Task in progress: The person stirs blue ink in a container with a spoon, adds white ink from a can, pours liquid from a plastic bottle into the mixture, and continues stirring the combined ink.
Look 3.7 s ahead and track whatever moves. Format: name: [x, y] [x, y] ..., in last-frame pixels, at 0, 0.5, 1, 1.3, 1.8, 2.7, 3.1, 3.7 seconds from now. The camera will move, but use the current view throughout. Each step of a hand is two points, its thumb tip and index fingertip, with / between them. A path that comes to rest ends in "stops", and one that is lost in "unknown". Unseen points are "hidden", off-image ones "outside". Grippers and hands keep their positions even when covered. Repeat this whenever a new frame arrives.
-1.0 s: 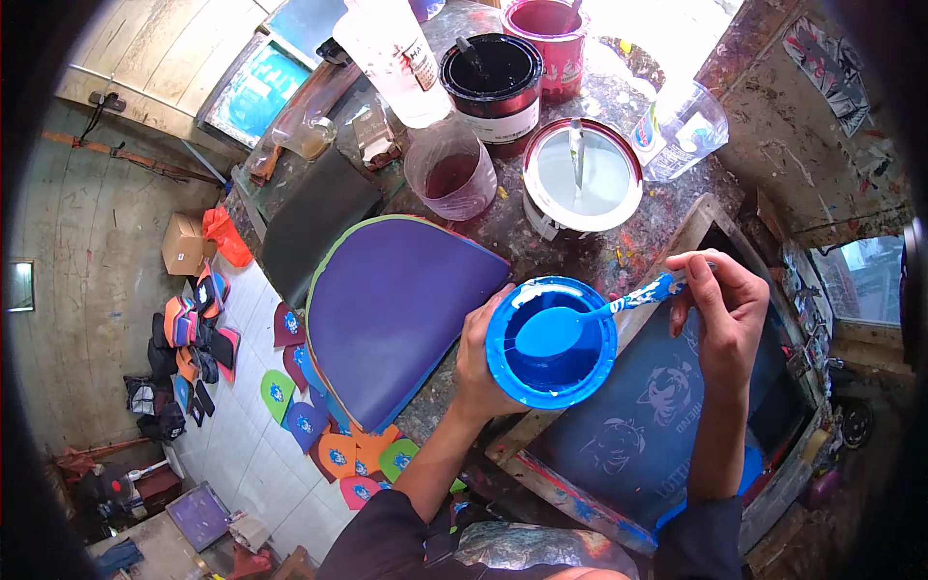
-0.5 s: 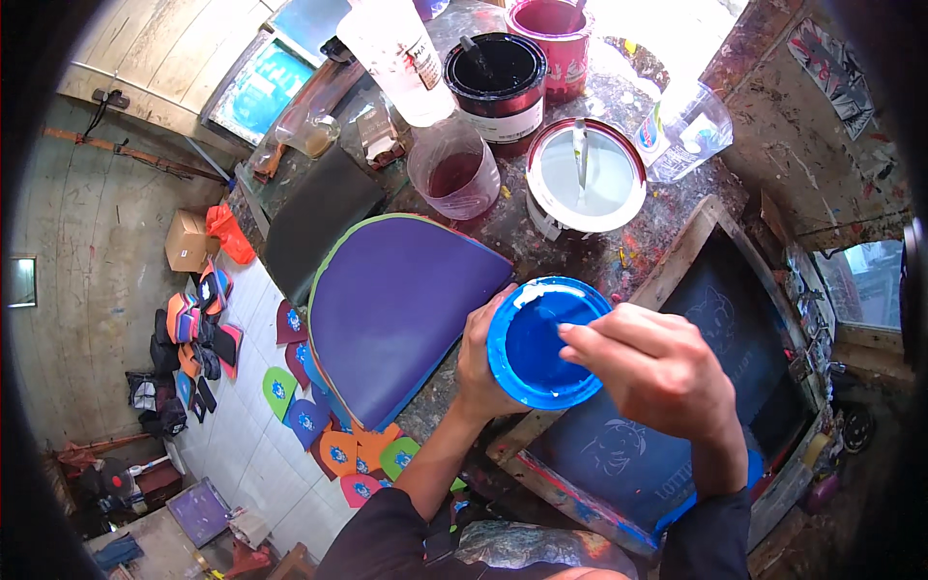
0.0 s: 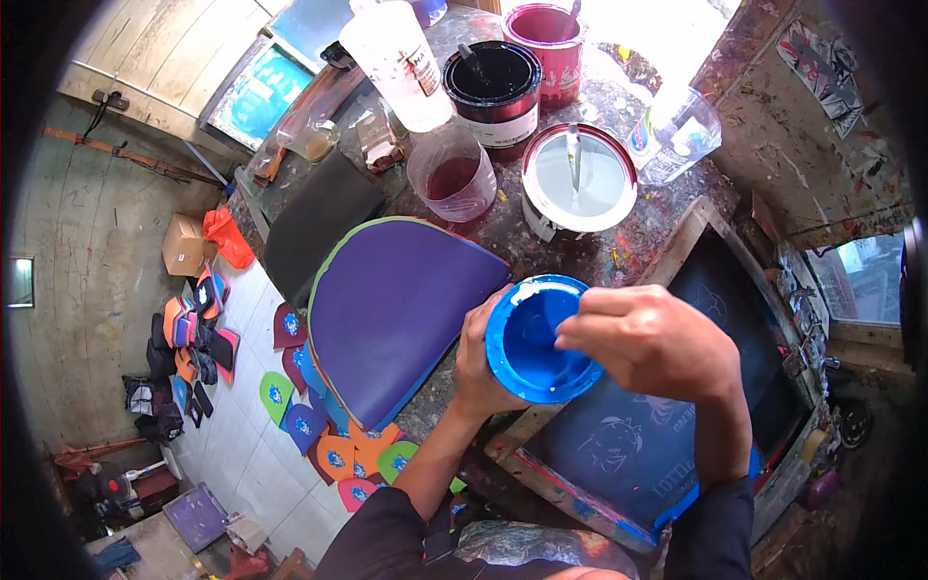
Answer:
blue ink container: [545, 341] [546, 339] [545, 337] [542, 337] [543, 337] [546, 336] [547, 327] [552, 319]
ink-covered blue spoon: [548, 342] [529, 348] [536, 322] [531, 324] [545, 308] [529, 320] [541, 352] [549, 349]
left hand: [560, 377]/[502, 301] [561, 373]/[506, 300] [562, 371]/[506, 300] [562, 371]/[506, 301] [562, 371]/[507, 300] [567, 371]/[506, 295] [564, 370]/[506, 293] [569, 358]/[509, 288]
right hand: [577, 358]/[563, 350] [577, 372]/[549, 353] [577, 356]/[552, 337] [570, 356]/[550, 342] [577, 355]/[550, 340] [568, 351]/[544, 334] [572, 361]/[553, 347] [590, 357]/[572, 342]

